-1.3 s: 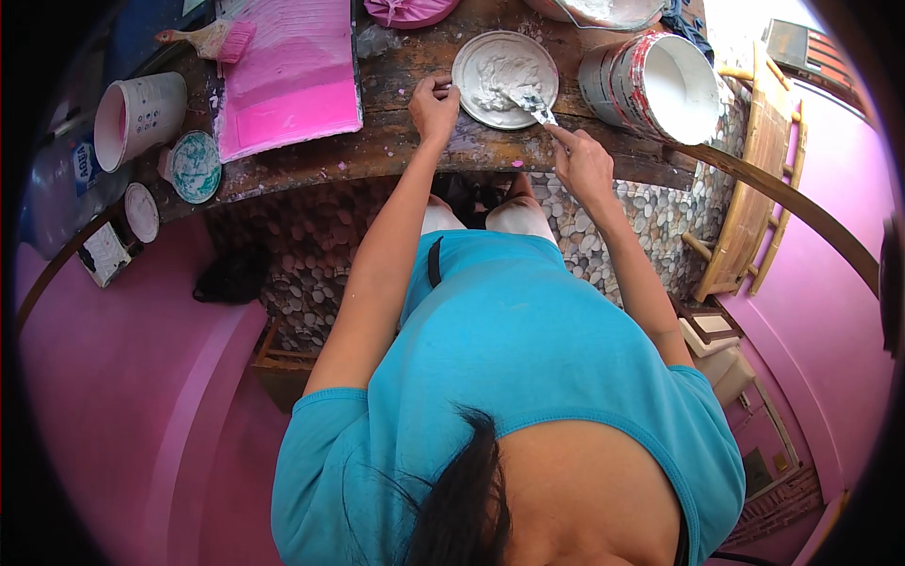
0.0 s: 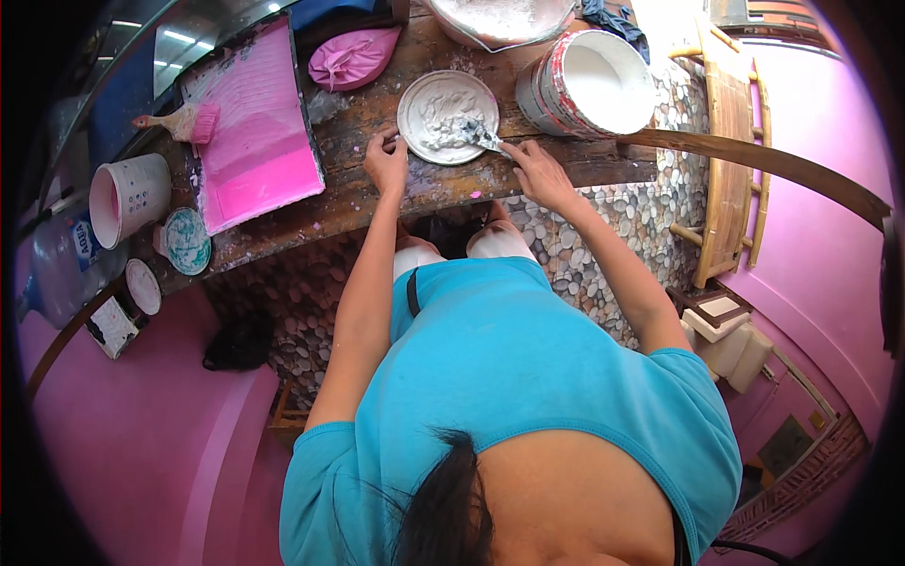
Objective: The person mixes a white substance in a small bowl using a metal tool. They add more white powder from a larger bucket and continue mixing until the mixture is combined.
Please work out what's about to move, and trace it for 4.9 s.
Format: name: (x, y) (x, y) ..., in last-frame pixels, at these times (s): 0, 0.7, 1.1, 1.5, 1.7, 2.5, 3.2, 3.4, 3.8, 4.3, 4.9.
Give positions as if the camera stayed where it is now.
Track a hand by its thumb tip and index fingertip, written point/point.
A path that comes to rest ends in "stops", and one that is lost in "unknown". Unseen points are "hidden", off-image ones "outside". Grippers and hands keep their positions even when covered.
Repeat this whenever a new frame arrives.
left hand: (403, 136)/(396, 130) (375, 183)/(379, 175) (328, 232)/(345, 235) (307, 243)/(322, 237) (323, 225)/(338, 218) (332, 215)/(345, 205) (453, 112)/(463, 111) (406, 127)/(413, 126) (463, 120)/(462, 139) (560, 74)/(547, 75) (576, 67)/(580, 74)
right hand: (520, 169)/(505, 144) (569, 94)/(567, 99) (596, 81)/(579, 88) (561, 76)/(540, 86) (503, 85)/(483, 96) (604, 64)/(593, 76) (526, 74)/(506, 95) (465, 103)/(449, 116) (550, 77)/(545, 84) (588, 69)/(573, 73) (574, 59)/(554, 66)

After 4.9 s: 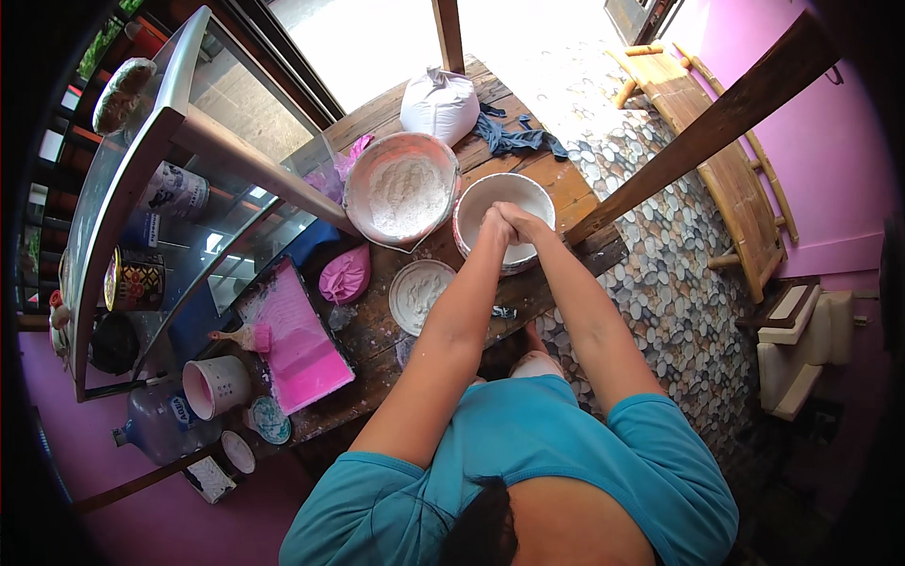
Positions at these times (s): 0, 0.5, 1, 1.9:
left hand: (501, 206)/(510, 208) (484, 210)/(475, 213) (491, 222)/(499, 219) (469, 210)/(492, 205)
right hand: (492, 203)/(486, 216) (487, 205)/(488, 212) (486, 222)/(489, 224) (505, 196)/(484, 214)

